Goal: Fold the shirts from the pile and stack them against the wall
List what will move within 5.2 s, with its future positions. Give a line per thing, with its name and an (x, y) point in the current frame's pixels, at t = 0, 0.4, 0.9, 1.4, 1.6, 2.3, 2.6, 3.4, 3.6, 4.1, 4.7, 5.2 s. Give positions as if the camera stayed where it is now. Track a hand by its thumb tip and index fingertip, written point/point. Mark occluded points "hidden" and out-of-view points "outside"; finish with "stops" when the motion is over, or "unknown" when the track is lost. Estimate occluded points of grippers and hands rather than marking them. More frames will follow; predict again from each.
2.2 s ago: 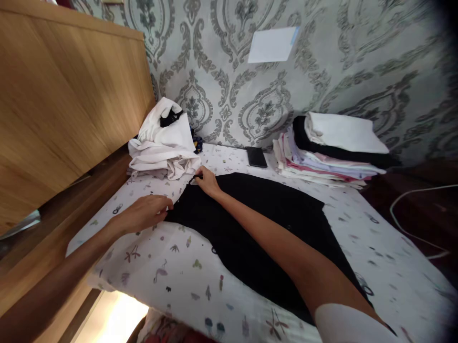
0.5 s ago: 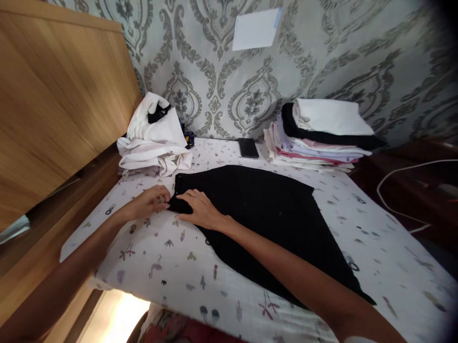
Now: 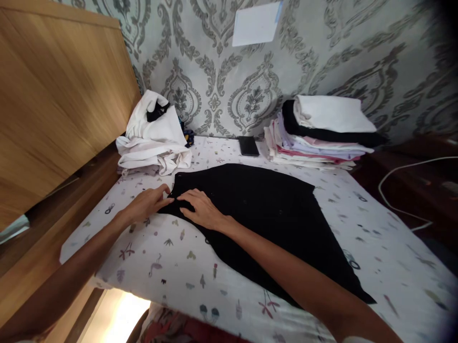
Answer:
black shirt: (261, 214) (262, 213) (258, 213) (257, 215) (244, 219) (262, 220) (259, 218) (257, 224) (256, 228) (265, 218) (259, 209) (259, 209)
left hand: (172, 199)/(169, 197) (180, 178)/(185, 171) (176, 175)/(180, 178) (189, 182)/(192, 171) (189, 191)/(190, 178) (240, 269)/(260, 249) (217, 255)/(230, 253) (234, 269)/(227, 272) (220, 280)/(216, 287) (228, 244)/(223, 243) (238, 212)/(230, 202) (241, 218)/(241, 206)
right hand: (181, 209)/(176, 200) (178, 212)/(173, 207) (206, 188)/(200, 189) (207, 194)/(202, 187) (241, 205)/(239, 192) (338, 256)/(327, 237) (363, 321)/(345, 286) (368, 305)/(353, 297) (369, 307)/(355, 299) (392, 298)/(374, 286) (349, 242)/(342, 228) (348, 238)/(337, 222)

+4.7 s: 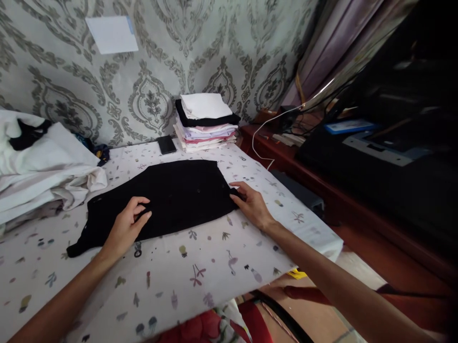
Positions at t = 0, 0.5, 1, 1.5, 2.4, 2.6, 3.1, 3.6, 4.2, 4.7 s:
black shirt: (172, 198) (172, 198) (171, 193) (176, 203) (175, 203) (181, 202) (171, 206) (172, 203) (170, 204) (176, 201)
left hand: (152, 210)/(149, 204) (156, 214)/(157, 203) (168, 239)/(173, 209) (157, 167)/(157, 163) (149, 193)/(156, 190) (147, 193)/(154, 189) (174, 189)/(170, 177) (162, 203)/(151, 187) (97, 197)/(88, 204) (112, 174)/(106, 173)
right hand: (231, 193)/(229, 186) (230, 191)/(224, 183) (221, 221)/(214, 196) (208, 162)/(204, 154) (222, 177)/(215, 176) (221, 177)/(215, 177) (192, 180)/(190, 170) (190, 187)/(191, 175) (76, 264)/(76, 246) (120, 216)/(115, 215)

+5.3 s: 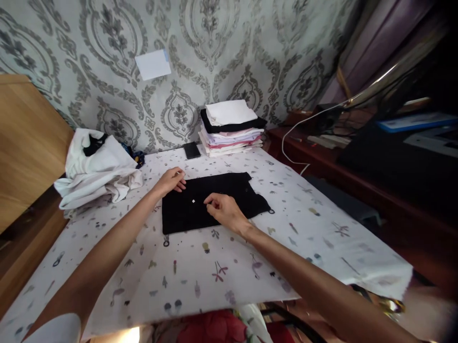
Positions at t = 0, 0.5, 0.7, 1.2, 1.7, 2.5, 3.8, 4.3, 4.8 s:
black shirt: (211, 198) (216, 199) (214, 200) (214, 200) (211, 199) (235, 199) stops
left hand: (185, 174)/(184, 176) (188, 203)/(191, 188) (182, 192)/(185, 184) (166, 178)/(165, 174) (175, 189)/(169, 187) (251, 169)/(240, 162) (214, 167)/(210, 172) (217, 169)/(209, 171) (201, 162)/(199, 167)
right hand: (209, 206)/(204, 207) (176, 196)/(186, 185) (173, 203)/(184, 187) (173, 208)/(185, 191) (170, 223)/(167, 216) (265, 202)/(263, 191) (229, 175)/(229, 168) (223, 183)/(231, 173) (222, 184)/(230, 173)

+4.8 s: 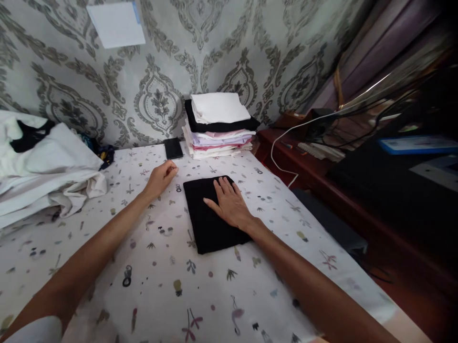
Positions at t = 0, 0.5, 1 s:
left hand: (179, 169)/(176, 174) (189, 260)/(205, 254) (197, 275)/(192, 279)
right hand: (203, 197)/(214, 181) (195, 204)/(196, 186) (197, 200)/(196, 185)

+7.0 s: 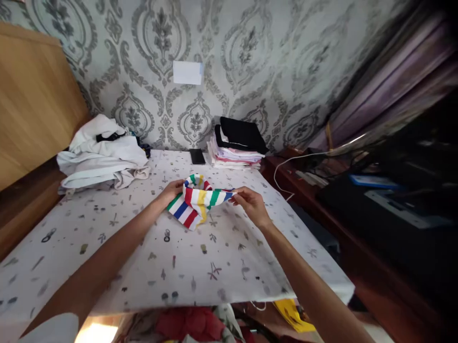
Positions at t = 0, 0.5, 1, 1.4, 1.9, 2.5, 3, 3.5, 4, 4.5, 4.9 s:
multicolored striped shirt: (197, 202) (201, 171) (185, 225) (182, 224) (207, 153) (200, 205) (195, 224) (192, 223) (192, 202) (194, 202) (196, 202)
left hand: (194, 192)/(195, 189) (153, 157)/(147, 154) (150, 201)/(151, 202) (145, 207)/(148, 208) (158, 128)/(159, 124) (150, 200)/(157, 200) (141, 181)/(138, 183) (143, 182)/(141, 178) (152, 164)/(150, 161) (152, 199)/(147, 193) (149, 207)/(149, 201)
right hand: (232, 194)/(232, 194) (254, 184)/(250, 182) (216, 221)/(213, 220) (212, 215)/(212, 216) (260, 123)/(265, 131) (232, 240)/(227, 243) (242, 268)/(243, 277) (212, 187)/(212, 181) (226, 168)/(226, 165) (237, 224)/(242, 222) (252, 230)/(258, 244)

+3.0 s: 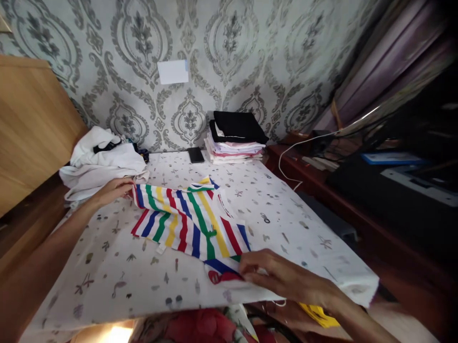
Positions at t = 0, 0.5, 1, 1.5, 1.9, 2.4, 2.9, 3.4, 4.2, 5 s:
multicolored striped shirt: (192, 224) (194, 223) (192, 202) (193, 202) (193, 202) (194, 212) (192, 214) (192, 213) (192, 214) (191, 217)
left hand: (137, 187)/(135, 189) (139, 187)/(138, 183) (148, 169)/(147, 166) (150, 204)/(146, 198) (146, 212)/(148, 206) (167, 210)/(169, 208) (160, 198)/(157, 188) (173, 185)/(173, 179) (160, 177)/(163, 172) (155, 188)/(159, 190)
right hand: (242, 266)/(245, 276) (212, 184)/(210, 178) (224, 163)/(223, 160) (239, 220)/(244, 218) (252, 226)/(261, 239) (225, 219)/(219, 214) (218, 206)/(218, 194) (218, 206)/(218, 194) (221, 169)/(218, 170) (228, 191)/(223, 191)

